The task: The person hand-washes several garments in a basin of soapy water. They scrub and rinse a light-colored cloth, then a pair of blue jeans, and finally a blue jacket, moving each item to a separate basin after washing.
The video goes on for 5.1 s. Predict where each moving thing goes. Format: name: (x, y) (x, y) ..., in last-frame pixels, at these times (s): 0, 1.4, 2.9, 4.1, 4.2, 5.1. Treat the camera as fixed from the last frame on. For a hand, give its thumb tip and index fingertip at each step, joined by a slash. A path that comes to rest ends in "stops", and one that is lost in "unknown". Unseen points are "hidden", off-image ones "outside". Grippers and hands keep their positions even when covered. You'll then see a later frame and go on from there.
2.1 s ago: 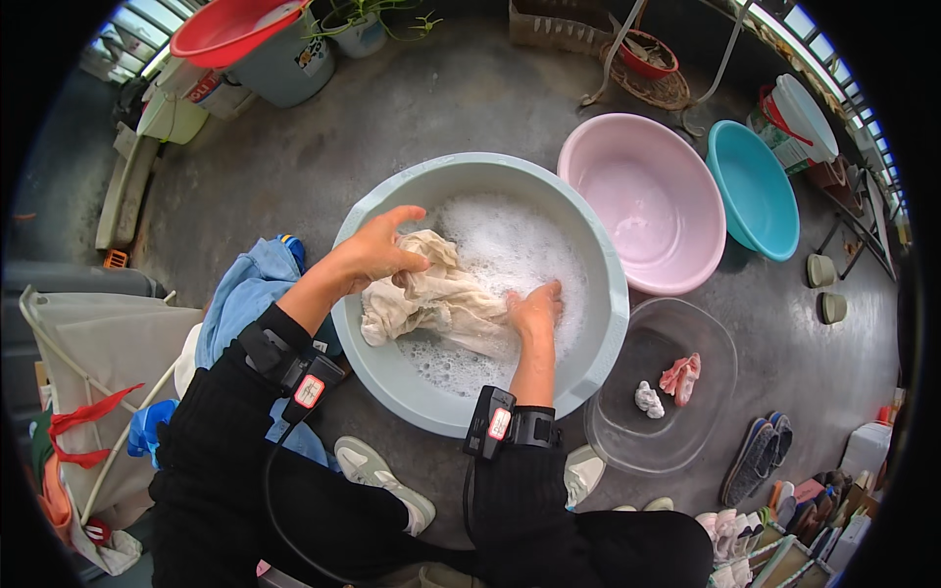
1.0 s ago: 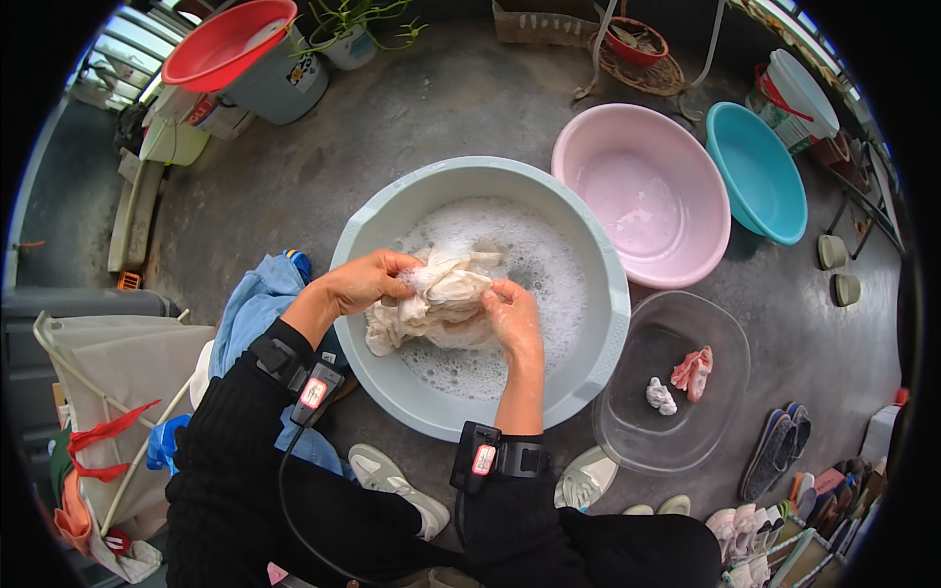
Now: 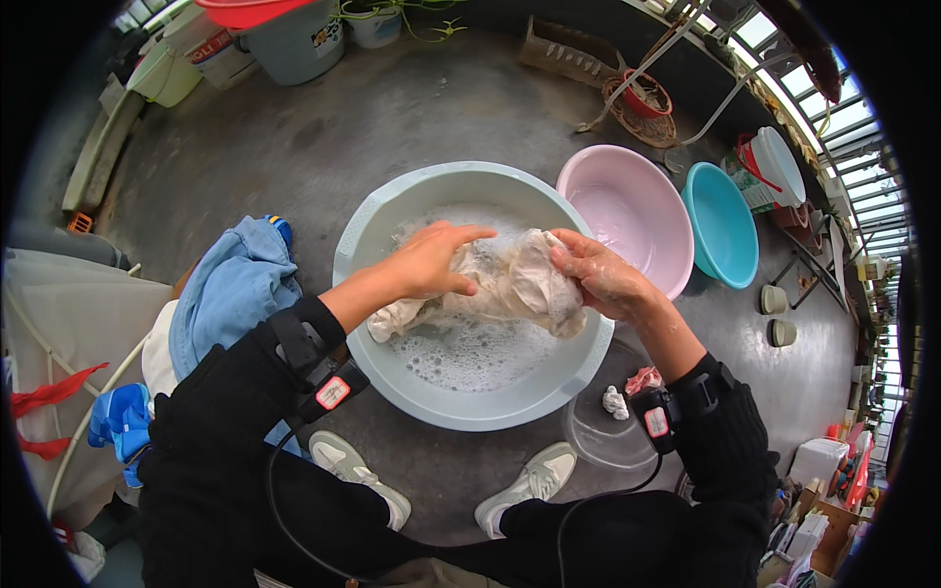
cream-colored garment: (507, 287) (453, 260) (481, 264) (489, 272) (480, 267) (477, 260)
left hand: (469, 283)/(472, 261) (454, 233)/(454, 224) (469, 239)/(487, 204) (500, 220)/(500, 227) (493, 209)/(494, 218) (483, 226)/(476, 222)
right hand: (551, 245)/(530, 244) (490, 246)/(456, 238) (506, 251)/(503, 235) (552, 198)/(514, 187) (524, 226)/(518, 186) (518, 252)/(509, 208)

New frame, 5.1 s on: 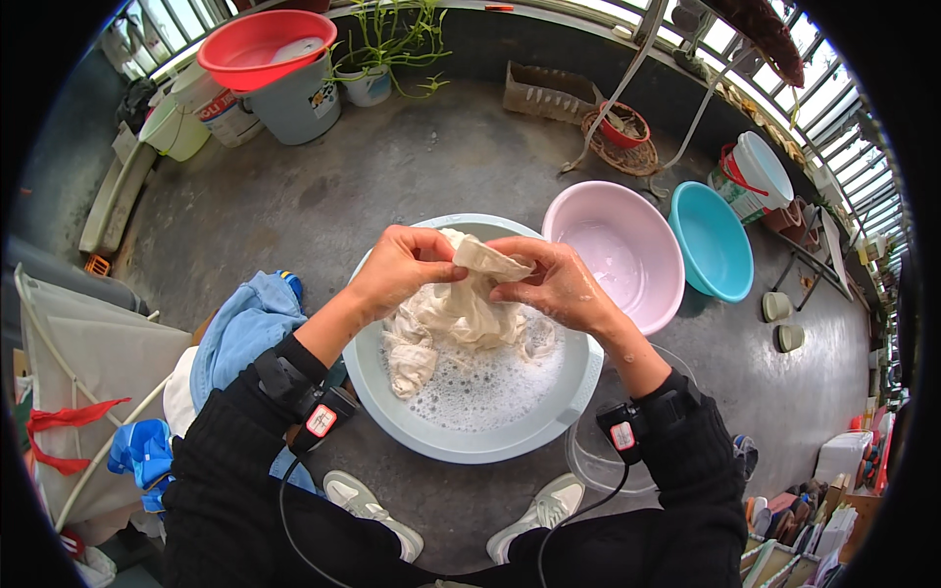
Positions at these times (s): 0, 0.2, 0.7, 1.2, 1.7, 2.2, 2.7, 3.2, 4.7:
cream-colored garment: (460, 306) (462, 307) (464, 315) (462, 299) (469, 302) (455, 331) (478, 319) (494, 314) (461, 323)
left hand: (464, 275)/(458, 271) (436, 287)/(433, 280) (427, 306)/(440, 293) (448, 269)/(436, 241) (457, 268)/(469, 265) (441, 330)/(443, 328) (473, 332)/(478, 295) (478, 313)/(476, 286) (418, 352)/(414, 342)
right hand: (496, 295)/(485, 257) (506, 292)/(507, 268) (492, 305)/(506, 288) (496, 269)/(516, 262) (502, 265)/(492, 274) (464, 330)/(474, 335) (472, 326)/(450, 324) (485, 317)/(471, 315) (449, 360)/(450, 363)

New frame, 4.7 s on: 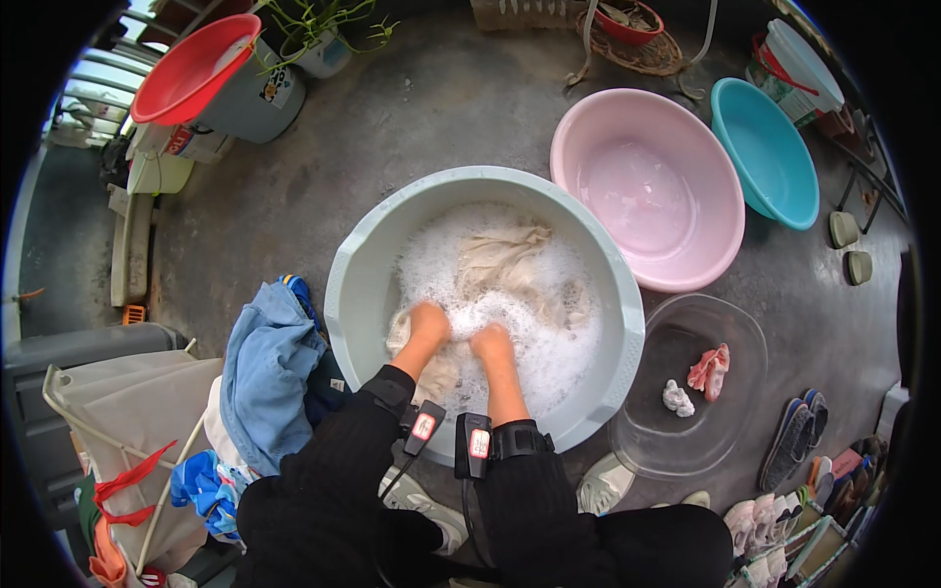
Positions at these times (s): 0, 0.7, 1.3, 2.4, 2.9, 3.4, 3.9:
cream-colored garment: (485, 287) (461, 294) (458, 282) (476, 312) (472, 322) (474, 307) (478, 313)
left hand: (443, 326)/(438, 315) (479, 302)/(461, 265) (501, 301)/(495, 253) (434, 237)/(420, 211) (455, 270)/(464, 260) (429, 246)/(442, 239) (426, 248)/(434, 248)
right hand: (475, 334)/(479, 335) (484, 288)/(453, 291) (485, 294)/(468, 301) (564, 268)/(523, 270) (503, 278)/(505, 253) (536, 268)/(527, 261) (556, 276)/(556, 265)

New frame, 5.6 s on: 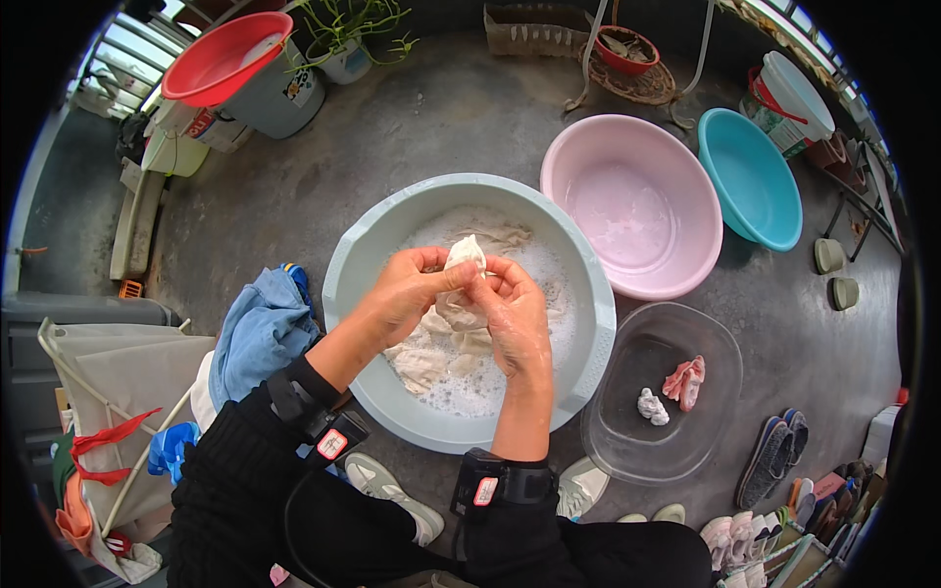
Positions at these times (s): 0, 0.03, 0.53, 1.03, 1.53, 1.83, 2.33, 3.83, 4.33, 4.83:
cream-colored garment: (456, 320) (455, 321) (457, 303) (452, 313) (462, 303) (463, 310) (463, 309) (436, 304) (427, 298) (465, 282)
left hand: (463, 265)/(470, 263) (467, 270)/(470, 266) (448, 273)/(458, 266) (432, 269)/(444, 273) (464, 319)/(481, 250) (455, 291)/(475, 250) (446, 284)/(453, 252) (452, 268)/(446, 275) (470, 274)/(461, 279) (437, 280)/(428, 284)
right hand: (477, 274)/(480, 259) (470, 276)/(474, 263) (521, 270)/(518, 266) (514, 279)/(521, 271) (493, 265)/(481, 261) (495, 277)/(490, 270) (507, 280)/(515, 253) (491, 266)/(466, 277) (466, 263)/(438, 293) (467, 271)/(445, 301)

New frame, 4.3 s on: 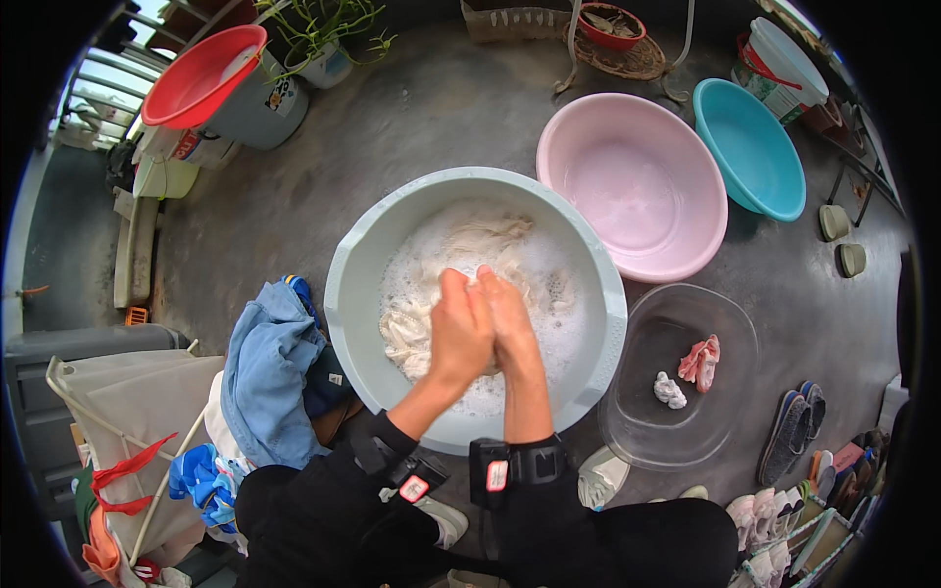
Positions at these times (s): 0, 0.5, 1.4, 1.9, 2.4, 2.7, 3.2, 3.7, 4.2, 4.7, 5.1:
cream-colored garment: (431, 301) (468, 280) (452, 301) (476, 290) (425, 300) (481, 277) (469, 269) (455, 292) (463, 289) (461, 284) (465, 292)
left hand: (472, 273)/(463, 278) (440, 280)/(431, 285) (419, 263)/(416, 275) (451, 327)/(446, 326) (467, 253)/(456, 259) (476, 270)/(462, 280) (487, 285)/(471, 294) (442, 261)/(434, 275) (443, 261)/(433, 276) (393, 223)/(405, 228) (455, 256)/(451, 222)
right hand: (467, 262)/(441, 295) (469, 269)/(450, 301) (476, 264)/(471, 281) (454, 330)/(473, 323) (465, 262)/(443, 276) (477, 273)/(463, 296) (478, 268)/(461, 296) (457, 284)/(455, 305) (472, 277)/(460, 292) (551, 255)/(509, 241) (522, 247)/(498, 234)

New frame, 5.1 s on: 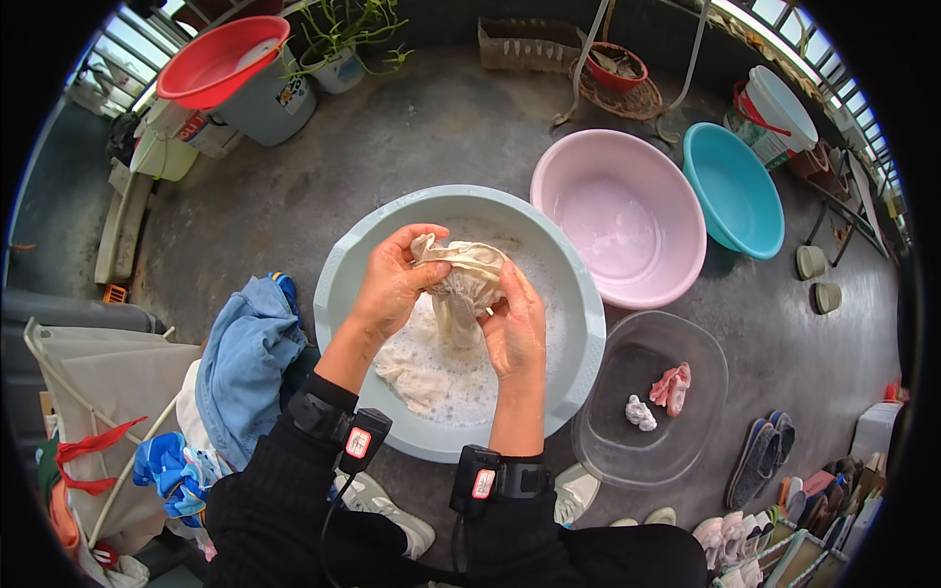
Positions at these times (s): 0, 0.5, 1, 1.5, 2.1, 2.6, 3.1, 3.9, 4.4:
cream-colored garment: (456, 301) (461, 308) (459, 305) (422, 309) (449, 311) (445, 315) (443, 315) (439, 326) (435, 327)
left hand: (450, 266)/(448, 234) (447, 249)/(456, 251) (448, 257)/(454, 265) (454, 265)/(440, 270) (461, 265)/(449, 266) (461, 272)/(450, 275) (441, 267)/(428, 268) (430, 307)/(416, 304) (424, 299)/(421, 290)
right hand: (514, 263)/(491, 250) (502, 271)/(500, 256) (507, 270)/(489, 273) (474, 273)/(447, 296) (473, 278)/(456, 306) (464, 279)/(451, 313) (474, 282)/(457, 308) (450, 300)/(455, 315) (447, 319)/(451, 320)

